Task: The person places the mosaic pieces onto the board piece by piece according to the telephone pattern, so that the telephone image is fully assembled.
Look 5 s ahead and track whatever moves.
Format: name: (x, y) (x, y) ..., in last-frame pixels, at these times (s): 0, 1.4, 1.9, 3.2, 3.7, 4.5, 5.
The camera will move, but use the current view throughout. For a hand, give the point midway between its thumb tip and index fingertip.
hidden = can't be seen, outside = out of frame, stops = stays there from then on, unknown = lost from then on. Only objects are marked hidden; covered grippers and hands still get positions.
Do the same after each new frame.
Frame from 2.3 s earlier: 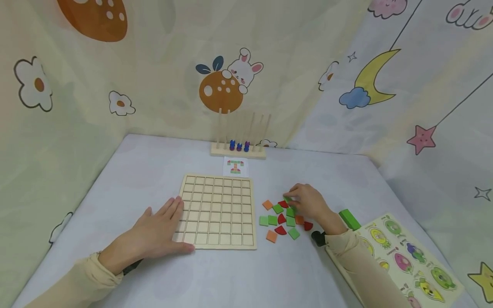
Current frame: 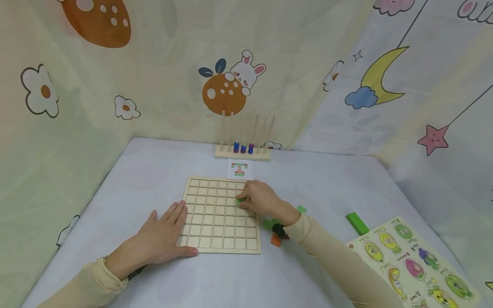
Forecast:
red quarter-circle tile: hidden hidden (286, 206) (283, 206) (283, 205) (247, 187) (242, 190)
right hand: (239, 203) (272, 199) (287, 209) (283, 209) (283, 209) (244, 192) (237, 194)

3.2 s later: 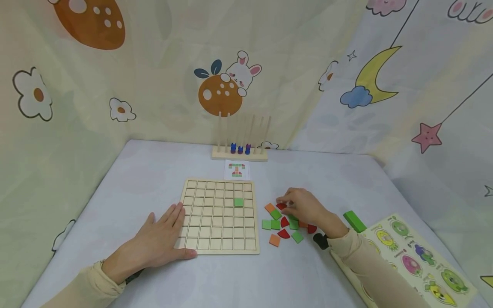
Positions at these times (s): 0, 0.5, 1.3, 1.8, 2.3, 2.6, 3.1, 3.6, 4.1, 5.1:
red quarter-circle tile: (281, 206) (281, 204) (244, 188) (240, 191) (238, 194) stops
right hand: (281, 209) (281, 209) (241, 192) (235, 195) (236, 195) (236, 195) (237, 194) (261, 197) (276, 215) (281, 212)

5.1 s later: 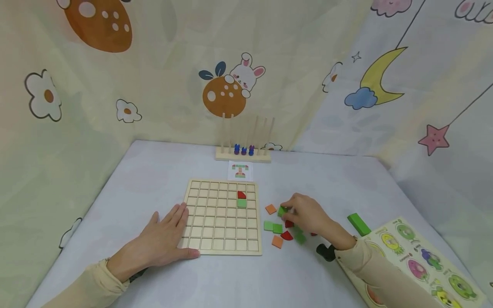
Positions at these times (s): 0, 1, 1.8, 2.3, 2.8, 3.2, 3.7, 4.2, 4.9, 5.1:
green square tile: (282, 211) (237, 189) (232, 195) stops
light green square tile: hidden hidden hidden hidden hidden hidden (304, 210) (301, 209) (294, 203) (277, 199)
right hand: (284, 213) (236, 190) (231, 196) (231, 196) (244, 192) (285, 197) (305, 213) (302, 213) (296, 205) (280, 201)

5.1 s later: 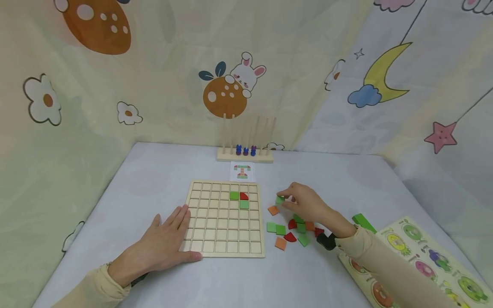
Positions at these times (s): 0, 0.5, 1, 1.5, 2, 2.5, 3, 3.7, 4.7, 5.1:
light green square tile: (280, 200) (240, 192) (222, 195) stops
green square tile: (299, 219) hidden hidden hidden hidden hidden hidden (298, 218) (290, 209) (255, 198)
right hand: (282, 202) (239, 192) (222, 195) (223, 197) (223, 197) (230, 196) (280, 203) (299, 219) (292, 211) (255, 201)

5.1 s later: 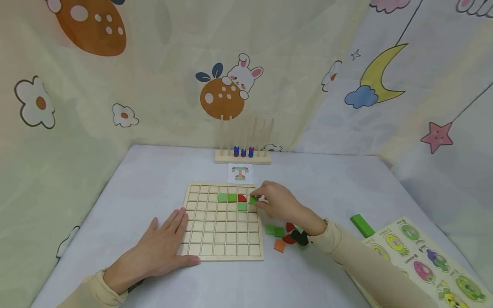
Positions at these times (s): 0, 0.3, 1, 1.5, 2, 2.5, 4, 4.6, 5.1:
green square tile: (253, 200) (229, 196) (213, 197) stops
red quarter-circle tile: (290, 227) hidden hidden hidden hidden hidden (288, 222) (287, 222) (252, 206)
right hand: (254, 203) (229, 198) (212, 200) (211, 200) (211, 200) (231, 190) (289, 225) (290, 227) (252, 209)

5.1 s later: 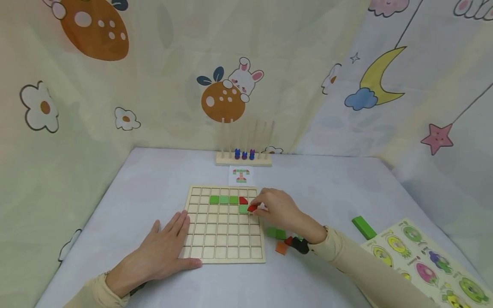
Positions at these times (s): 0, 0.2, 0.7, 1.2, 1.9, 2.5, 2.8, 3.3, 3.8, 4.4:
red quarter-circle tile: (253, 208) (236, 201) (207, 193) (203, 199) stops
right hand: (253, 211) (236, 206) (207, 197) (204, 203) (204, 203) (204, 201) (216, 201) (249, 210) (234, 205) (278, 216)

